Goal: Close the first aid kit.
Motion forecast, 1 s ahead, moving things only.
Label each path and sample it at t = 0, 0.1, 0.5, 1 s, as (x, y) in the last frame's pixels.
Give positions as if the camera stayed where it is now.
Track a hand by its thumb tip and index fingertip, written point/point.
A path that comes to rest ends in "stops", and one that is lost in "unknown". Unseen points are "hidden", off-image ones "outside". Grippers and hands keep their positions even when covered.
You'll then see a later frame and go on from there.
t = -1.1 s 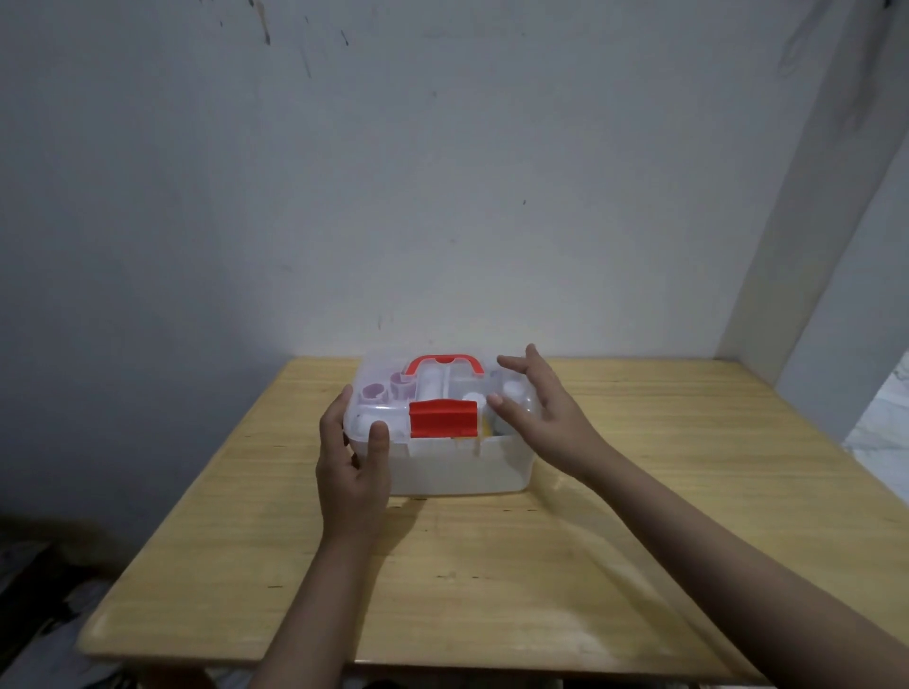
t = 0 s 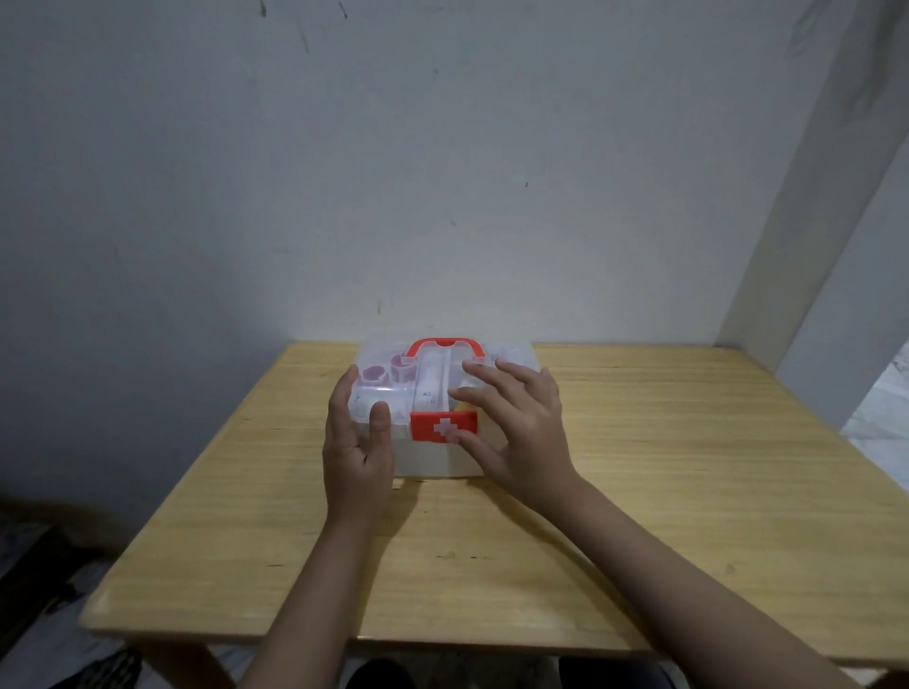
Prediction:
translucent first aid kit with red latch and handle: (445, 409) (445, 408) (461, 367) (476, 334)
left hand: (383, 404)/(358, 367) (384, 402)/(360, 366) (412, 356)/(389, 329) (436, 324)/(413, 301)
right hand: (445, 425)/(459, 383) (448, 427)/(472, 370) (467, 382)/(501, 330) (477, 343)/(509, 301)

